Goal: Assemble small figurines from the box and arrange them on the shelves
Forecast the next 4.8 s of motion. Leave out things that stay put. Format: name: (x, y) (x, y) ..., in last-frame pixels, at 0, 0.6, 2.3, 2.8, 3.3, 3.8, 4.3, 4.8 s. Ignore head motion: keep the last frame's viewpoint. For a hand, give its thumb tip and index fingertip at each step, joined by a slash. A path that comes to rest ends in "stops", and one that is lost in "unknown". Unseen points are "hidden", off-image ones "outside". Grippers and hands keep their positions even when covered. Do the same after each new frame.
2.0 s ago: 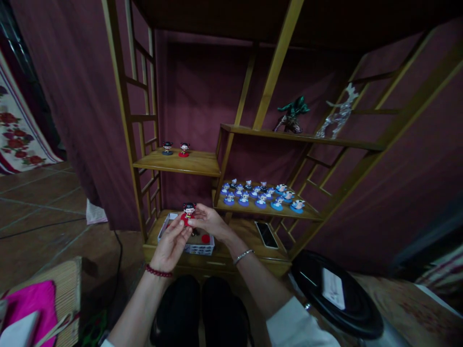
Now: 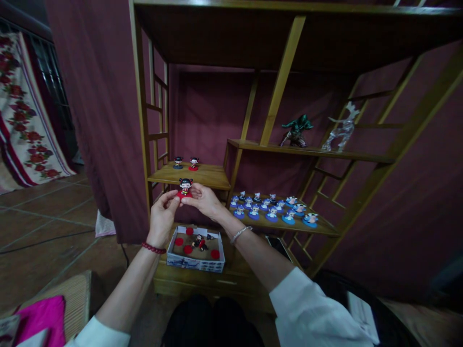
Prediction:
black-haired doll figurine on red base: (185, 189) (181, 175) hidden hidden (208, 164) stops
left hand: (180, 197)/(178, 192) (175, 193)/(175, 182) (205, 178)/(206, 172) (207, 177)/(206, 172) (207, 176)/(205, 172) (209, 174)/(207, 172) (209, 172)/(206, 175) (207, 173)/(203, 176)
right hand: (181, 201)/(183, 190) (177, 186)/(180, 175) unknown

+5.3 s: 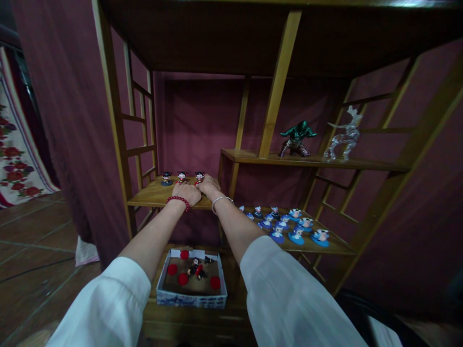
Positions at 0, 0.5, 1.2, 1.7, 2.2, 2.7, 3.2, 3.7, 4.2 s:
left hand: (199, 189)/(195, 193) (196, 189)/(191, 194) (195, 192)/(192, 194) (194, 192)/(192, 194) (194, 193)/(193, 192) (193, 191)/(193, 191) (191, 189)/(191, 191) (189, 197)/(190, 196) (168, 190)/(165, 186)
right hand: (197, 187)/(201, 181) (197, 186)/(200, 182) (195, 186)/(198, 182) (195, 185)/(199, 181) (194, 186)/(200, 181) (195, 185)/(200, 180) (200, 190)/(205, 182) (200, 199)/(195, 198) (200, 199)/(192, 196)

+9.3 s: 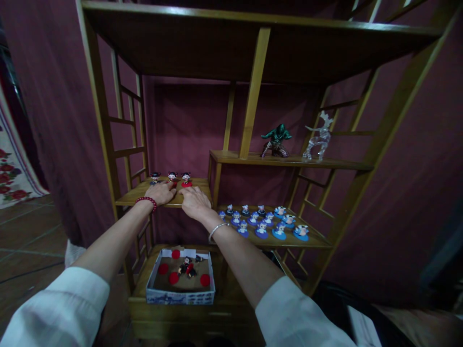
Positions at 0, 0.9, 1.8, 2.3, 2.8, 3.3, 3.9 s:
left hand: (176, 189)/(175, 184) (172, 188)/(171, 187) (173, 201)/(174, 199) (176, 218)/(174, 200) (183, 252)/(186, 241) (181, 290)/(178, 296) (181, 290)/(179, 295)
right hand: (186, 200)/(179, 194) (187, 200)/(179, 195) (185, 202)/(179, 197) (179, 219)/(175, 203) (187, 256)/(179, 239) (201, 294)/(194, 293) (195, 286)/(191, 288)

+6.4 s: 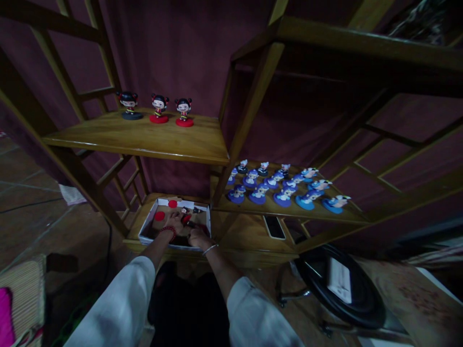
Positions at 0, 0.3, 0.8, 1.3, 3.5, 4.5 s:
black-haired doll figurine without base: (188, 219) (188, 219) (188, 219) (189, 220) (189, 229) (191, 230)
left hand: (180, 223)/(185, 215) (179, 222)/(182, 213) (180, 218)/(184, 213) (179, 217)/(181, 217) (180, 236)/(187, 239) (180, 239)/(186, 237)
right hand: (189, 240)/(185, 233) (189, 239)/(185, 229) (188, 239)/(185, 229) (188, 238)/(185, 227) (190, 228)/(187, 228) (193, 230)/(189, 219)

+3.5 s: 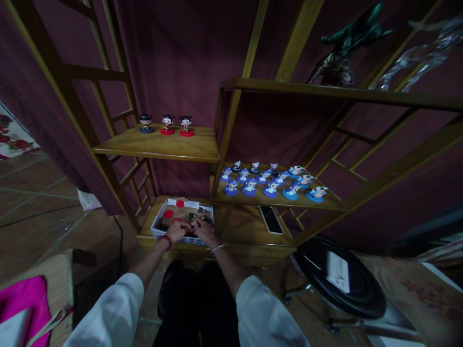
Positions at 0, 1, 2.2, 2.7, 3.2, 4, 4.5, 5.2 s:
black-haired doll figurine without base: (194, 223) (196, 223) (197, 224) (197, 223) (197, 223) (197, 223) (198, 221) (199, 232)
round red figurine base: (176, 221) (176, 221) hidden hidden hidden hidden (179, 216) (181, 233)
right hand: (194, 223)/(192, 224) (197, 224)/(194, 215) (195, 225)/(194, 218) (194, 225)/(194, 219) (194, 226)/(193, 221) (194, 226)/(194, 218) (195, 224)/(195, 217) (196, 234)/(196, 226)

